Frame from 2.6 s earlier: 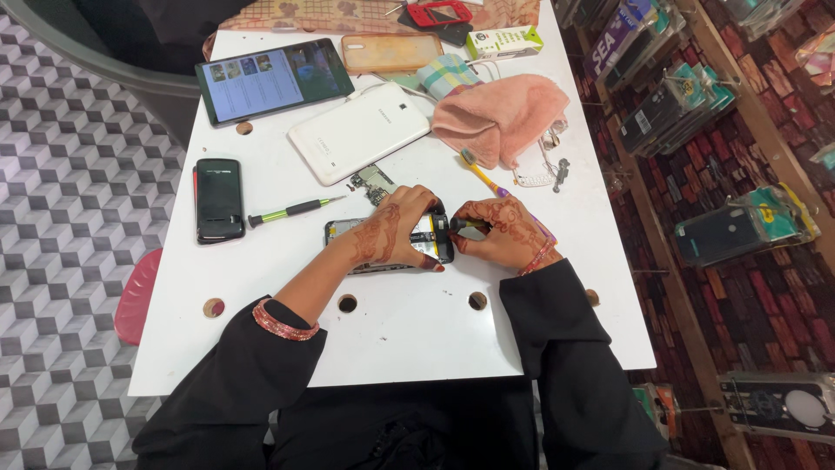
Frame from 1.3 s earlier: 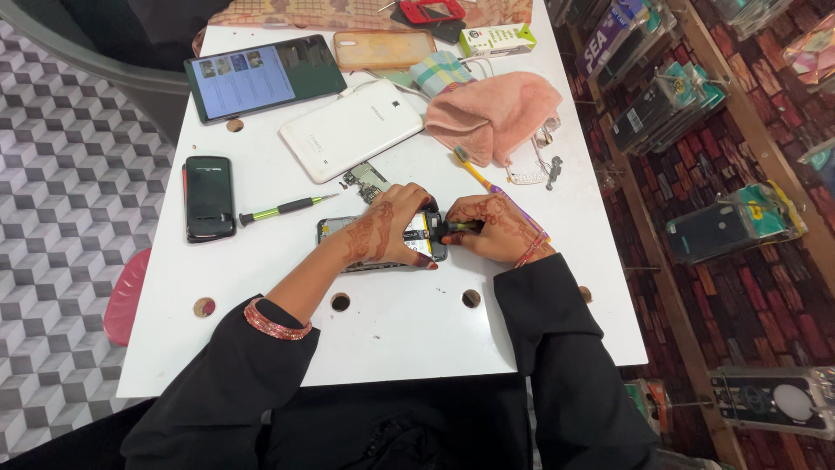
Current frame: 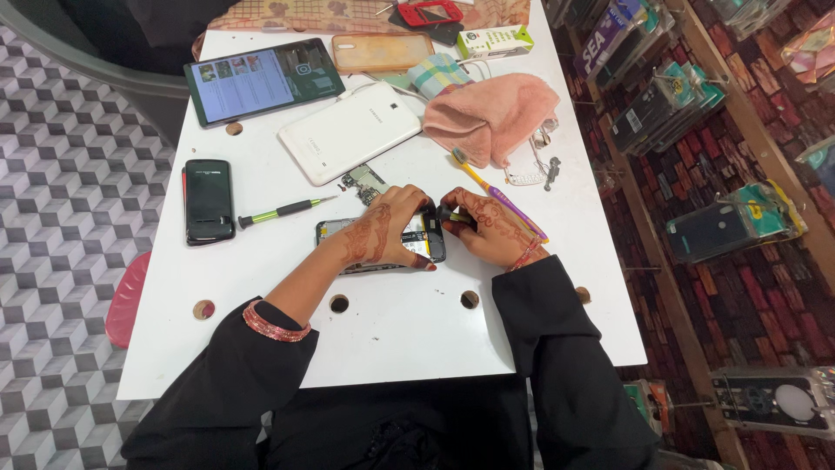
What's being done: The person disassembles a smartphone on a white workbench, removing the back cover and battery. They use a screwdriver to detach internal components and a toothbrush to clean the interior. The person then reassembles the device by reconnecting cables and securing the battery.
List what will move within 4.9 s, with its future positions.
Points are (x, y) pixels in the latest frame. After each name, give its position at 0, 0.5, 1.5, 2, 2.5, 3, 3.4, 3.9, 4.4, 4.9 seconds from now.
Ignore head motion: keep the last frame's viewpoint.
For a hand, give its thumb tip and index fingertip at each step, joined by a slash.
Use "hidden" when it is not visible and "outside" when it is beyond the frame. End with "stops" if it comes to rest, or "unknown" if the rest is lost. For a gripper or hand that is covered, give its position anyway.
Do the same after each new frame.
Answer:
black and green precision screwdriver: (455, 217) (455, 218) (459, 214) (460, 214) (460, 213) (461, 214) (460, 219) (461, 224) (475, 200) (477, 189)
right hand: (458, 231)/(445, 208) (457, 232)/(449, 204) (451, 223)/(451, 205) (449, 224)/(452, 204) (450, 227)/(450, 205) (455, 230)/(453, 206) (457, 237)/(450, 213) (453, 240)/(450, 223) (460, 204)/(455, 200) (477, 185)/(495, 158)

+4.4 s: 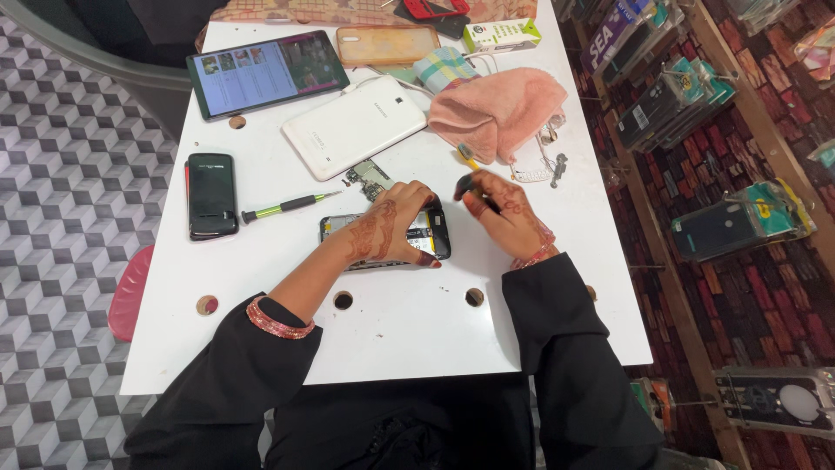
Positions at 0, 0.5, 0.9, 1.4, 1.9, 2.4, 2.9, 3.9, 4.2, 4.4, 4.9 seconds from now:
black and green precision screwdriver: (479, 195) (481, 183) (471, 177) (482, 173) (482, 173) (482, 175) (476, 179) (471, 184) stops
left hand: (435, 268)/(433, 207) (436, 268)/(432, 207) (436, 269)/(431, 206) (440, 263)/(441, 219) (441, 259)/(439, 228) (440, 261)/(435, 231) (440, 260)/(435, 230) (373, 162)/(362, 133) (326, 130)/(285, 81) (324, 118)/(293, 81) (325, 118)/(299, 83)
right hand: (463, 198)/(458, 195) (481, 180)/(499, 153) (463, 202)/(478, 148) (464, 197)/(506, 139) (462, 198)/(503, 141) (462, 197)/(504, 141) (459, 205)/(494, 148) (457, 206)/(480, 160) stops

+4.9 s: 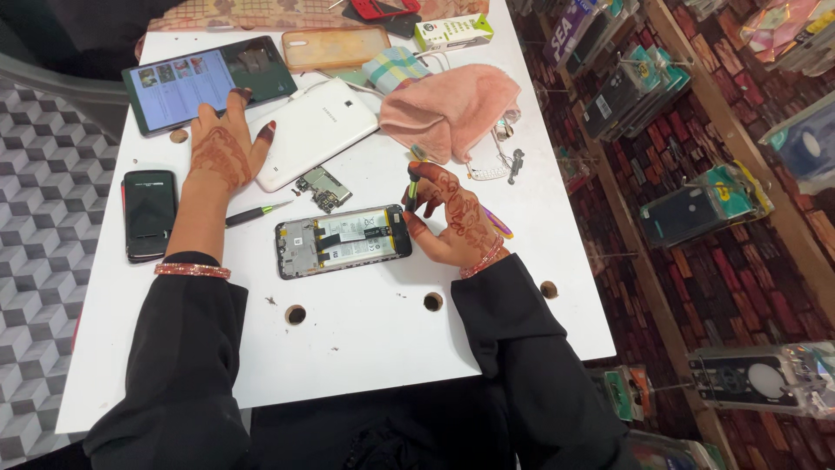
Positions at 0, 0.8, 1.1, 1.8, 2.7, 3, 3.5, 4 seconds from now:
left hand: (271, 131)/(242, 97) (270, 132)/(245, 97) (263, 128)/(231, 86) (248, 134)/(213, 100) (250, 127)/(210, 110) (249, 126)/(168, 105) (243, 126)/(196, 108) (244, 126)/(198, 109)
right hand: (407, 217)/(415, 167) (407, 218)/(415, 165) (408, 218)/(418, 163) (407, 218)/(409, 188) (411, 217)/(411, 192) (418, 213)/(407, 195) (408, 210)/(418, 174) (416, 208)/(427, 180)

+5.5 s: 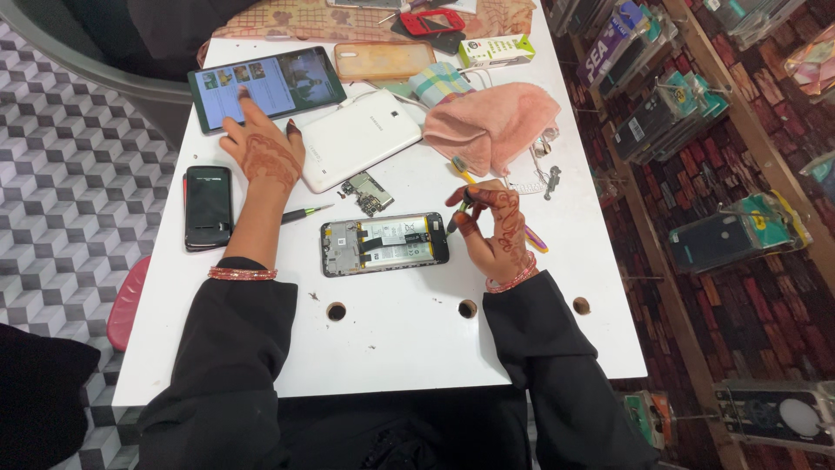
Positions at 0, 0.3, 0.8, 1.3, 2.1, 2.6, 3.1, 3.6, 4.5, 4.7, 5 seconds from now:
left hand: (295, 128)/(241, 96) (296, 130)/(213, 111) (296, 132)/(235, 108) (298, 131)/(229, 113) (295, 131)/(244, 108) (297, 132)/(263, 111) (295, 128)/(269, 107) (294, 130)/(236, 112) (292, 130)/(270, 96) stops
right hand: (459, 216)/(471, 196) (450, 216)/(474, 197) (457, 214)/(471, 197) (453, 216)/(471, 193) (441, 219)/(473, 195) stops

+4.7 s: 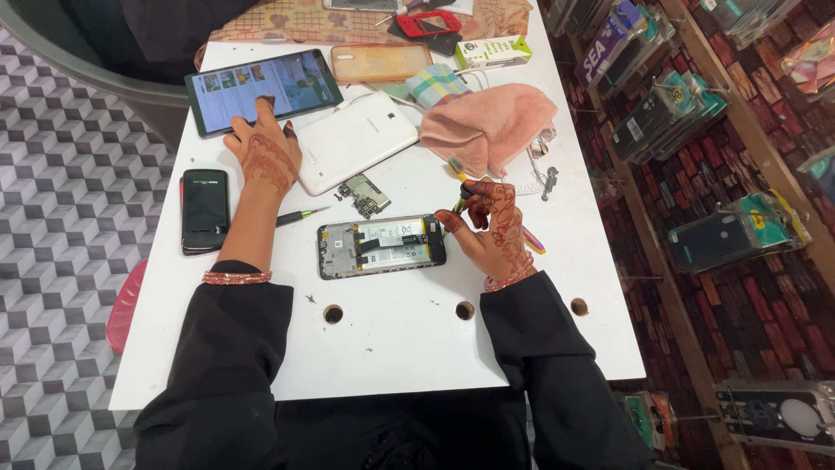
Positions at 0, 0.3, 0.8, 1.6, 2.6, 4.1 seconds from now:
black and green precision screwdriver: (461, 204) (461, 204) (460, 203) (459, 204) (453, 204) (431, 228)
left hand: (288, 132)/(268, 102) (289, 133)/(265, 101) (340, 137)/(297, 97) (342, 146)/(298, 107) (338, 144)/(294, 100) (373, 210)/(363, 178)
right hand: (439, 217)/(472, 189) (438, 218)/(472, 189) (439, 218)/(471, 189) (438, 218)/(470, 190) (449, 215)/(456, 195) (408, 254)/(417, 193)

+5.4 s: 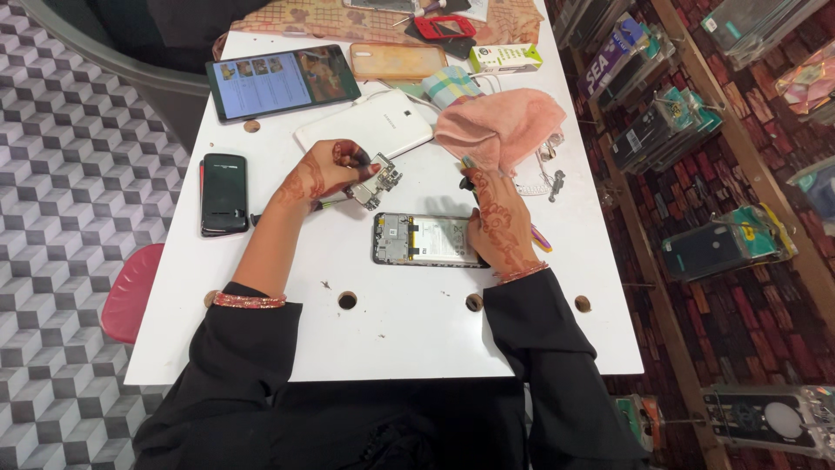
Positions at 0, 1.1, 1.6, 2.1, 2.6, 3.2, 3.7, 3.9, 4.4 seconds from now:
black and green precision screwdriver: (467, 185) (439, 235) (442, 250) stops
small phone circuit board: (376, 181) (395, 206) (404, 214) (414, 210) (414, 213) (415, 214) (417, 210) (423, 204) (434, 200)
left hand: (377, 175)/(367, 169) (398, 195)/(398, 186) (402, 183)/(400, 182) (407, 221)/(414, 194) (398, 223)/(417, 197) (406, 230)/(421, 204) (403, 226)/(419, 189) (415, 213)/(422, 183) (418, 199)/(419, 182)
right hand: (480, 213)/(465, 171) (435, 223)/(430, 210) (433, 226)/(434, 222) (440, 232)/(444, 227) (440, 236)/(445, 230) (443, 235)/(448, 231) (439, 236)/(440, 224) (434, 233)/(447, 227) (439, 229)/(453, 231)

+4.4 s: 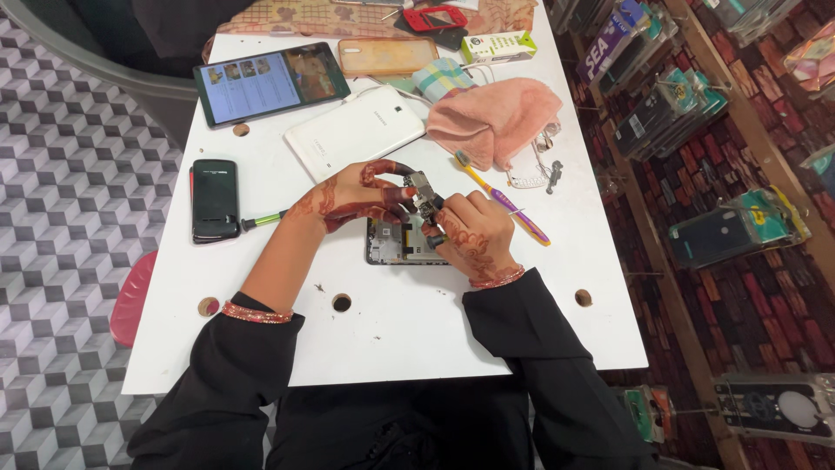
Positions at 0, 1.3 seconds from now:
black and green precision screwdriver: (436, 239) (418, 222)
small phone circuit board: (423, 195) (382, 228)
left hand: (408, 194)/(410, 177) (366, 211)/(368, 204)
right hand: (431, 224)/(444, 225) (414, 230)/(409, 214)

